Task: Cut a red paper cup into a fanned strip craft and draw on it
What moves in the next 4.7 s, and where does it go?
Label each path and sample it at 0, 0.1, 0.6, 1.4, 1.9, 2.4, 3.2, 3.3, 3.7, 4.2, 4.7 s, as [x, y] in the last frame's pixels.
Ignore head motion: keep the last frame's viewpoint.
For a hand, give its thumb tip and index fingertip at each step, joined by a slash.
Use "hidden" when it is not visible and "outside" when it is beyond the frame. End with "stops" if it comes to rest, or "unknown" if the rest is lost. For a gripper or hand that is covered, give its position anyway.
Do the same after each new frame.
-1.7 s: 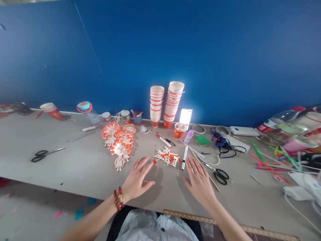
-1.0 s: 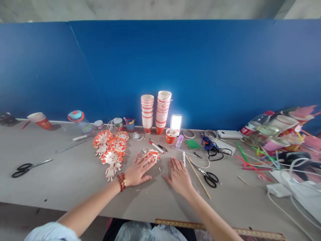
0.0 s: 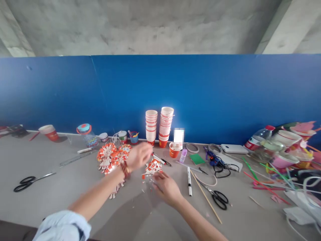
red paper cup with gold print: [151, 114] [151, 114] [153, 113] [149, 110] [161, 184] [156, 190] [159, 188] [159, 188] [160, 184] [159, 176] [163, 178]
left hand: [150, 151]/[154, 149] [149, 128]/[152, 124] [149, 114]/[150, 116] [141, 114]/[141, 114] [153, 176]/[155, 169] [151, 183]/[160, 182] [155, 179]/[167, 184] [154, 178]/[167, 185] [160, 190]/[159, 175] [157, 185]/[151, 168] [160, 191]/[155, 176]
right hand: [154, 184]/[150, 178] [150, 191]/[145, 185] [152, 194]/[147, 191] [159, 185]/[154, 183] [160, 192]/[163, 177] [160, 197]/[166, 178] [170, 181]/[167, 180] [170, 181]/[167, 180] [172, 183]/[169, 188] [167, 186]/[165, 191] [173, 182]/[168, 183]

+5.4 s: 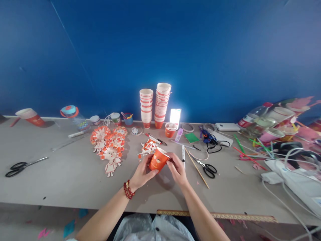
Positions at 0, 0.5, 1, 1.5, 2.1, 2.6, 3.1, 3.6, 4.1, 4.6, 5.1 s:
red paper cup with gold print: [159, 161] [155, 160] [156, 161] [155, 159] [154, 160] [150, 161] [155, 169] [152, 166] [156, 162] [158, 162] [154, 164]
black-handled scissors: [206, 168] [206, 168] [206, 168] [206, 168] [206, 168] [206, 168] [206, 168] [206, 169] [210, 174] [176, 165] [171, 193]
white marker pen: [183, 156] [183, 156] [180, 154] [182, 154] [179, 157] [179, 157] [179, 162] stops
left hand: [157, 170]/[155, 155] [159, 170]/[153, 154] [160, 174]/[154, 154] [157, 169]/[153, 153] [153, 165]/[151, 152] [145, 156]/[156, 162] [154, 167]/[158, 161] [154, 165]/[155, 157] [156, 169]/[155, 154] [159, 170]/[153, 149] unknown
right hand: [168, 161]/[164, 156] [199, 167]/[199, 165] [182, 161]/[182, 158] [185, 162]/[183, 154] [182, 166]/[179, 158] [180, 163]/[179, 157] [164, 170]/[163, 172] [209, 170]/[209, 169] [212, 178]/[210, 176] [167, 166]/[174, 166] [171, 197]/[171, 199]

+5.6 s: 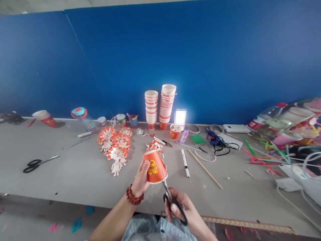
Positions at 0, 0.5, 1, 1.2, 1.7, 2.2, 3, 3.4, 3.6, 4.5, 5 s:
red paper cup with gold print: [155, 166] [155, 167] [155, 167] [155, 167] [155, 169] [155, 168] [156, 170] [156, 171] [157, 172] [158, 174] [157, 175]
left hand: [148, 159]/[158, 159] [148, 159]/[159, 160] [148, 160]/[158, 160] [148, 160]/[158, 160] [148, 161]/[157, 160] [148, 161]/[157, 161] [149, 162]/[158, 161] [150, 163]/[161, 163] [151, 164]/[160, 161] [153, 167]/[160, 162] [153, 169]/[159, 158]
right hand: [172, 206]/[168, 206] [172, 205]/[167, 206] [172, 207]/[168, 208] [172, 208]/[169, 210] [171, 209]/[168, 211] [171, 208]/[169, 213] [168, 207]/[170, 212] [169, 207]/[169, 213] [169, 206]/[169, 212] [169, 203]/[171, 209] [169, 203]/[171, 210]

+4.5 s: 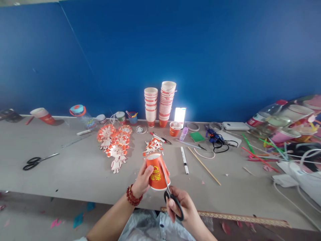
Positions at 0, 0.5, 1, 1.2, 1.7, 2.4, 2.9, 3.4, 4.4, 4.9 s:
red paper cup with gold print: [157, 171] [157, 172] [157, 172] [156, 171] [154, 170] [153, 160] [155, 162] [157, 163] [158, 162] [161, 165]
black-handled scissors: [169, 193] [170, 193] [171, 192] [172, 193] [176, 193] [176, 199] [165, 198] [165, 194] [164, 192] [164, 191]
left hand: [153, 164]/[160, 159] [153, 166]/[159, 156] [153, 166]/[158, 158] [153, 166]/[158, 158] [153, 166]/[157, 156] [146, 150]/[154, 152] unknown
right hand: [168, 199]/[170, 205] [169, 199]/[170, 205] [170, 198]/[173, 206] [171, 199]/[173, 207] [174, 196]/[178, 208] [175, 208]/[181, 209] [161, 205]/[169, 205] [162, 200]/[168, 201] [160, 197]/[169, 202] [160, 196]/[169, 202]

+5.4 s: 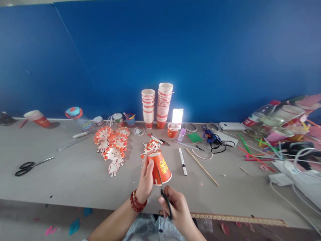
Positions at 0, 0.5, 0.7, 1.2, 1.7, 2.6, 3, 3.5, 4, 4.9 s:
red paper cup with gold print: [160, 169] [161, 171] [159, 171] [156, 168] [154, 166] [153, 168] [152, 169] [147, 165] [145, 163] [152, 167]
black-handled scissors: [162, 191] [163, 191] [162, 191] [163, 191] [163, 192] [166, 192] [167, 195] [171, 194] [178, 191] [174, 187]
left hand: [151, 159]/[153, 152] [151, 162]/[153, 154] [151, 162]/[153, 154] [152, 162]/[151, 152] [152, 162]/[151, 149] [155, 164]/[154, 150] [153, 165]/[155, 155] [152, 167]/[155, 154] [141, 151]/[151, 151] [146, 154]/[155, 153]
right hand: [158, 198]/[167, 204] [158, 196]/[165, 203] [158, 195]/[165, 203] [158, 196]/[168, 205] [158, 196]/[167, 205] [163, 196]/[169, 206] [164, 198]/[170, 208] [168, 195]/[175, 209] [173, 193]/[183, 197] [175, 192]/[178, 189]

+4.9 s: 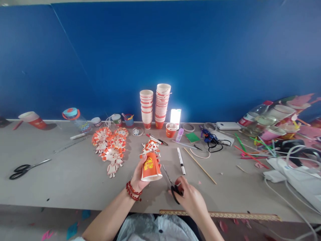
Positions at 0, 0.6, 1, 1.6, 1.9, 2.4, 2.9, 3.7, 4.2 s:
red paper cup with gold print: [151, 167] [152, 170] [158, 172] [156, 165] [156, 164] [158, 165] [158, 166] stops
black-handled scissors: [173, 186] [173, 186] [173, 174] [176, 185] [177, 201] [170, 198] stops
left hand: [145, 154]/[154, 153] [143, 156]/[150, 147] [148, 158]/[154, 148] [152, 157]/[151, 147] [154, 159]/[150, 147] [156, 161]/[152, 147] [158, 168]/[151, 147] stops
right hand: [174, 191]/[177, 188] [170, 190]/[172, 186] [170, 179]/[171, 172] [170, 189]/[178, 187] [176, 211]/[172, 207] [170, 204]/[167, 208] [170, 203]/[166, 207] [168, 203]/[167, 206] [168, 202]/[169, 207]

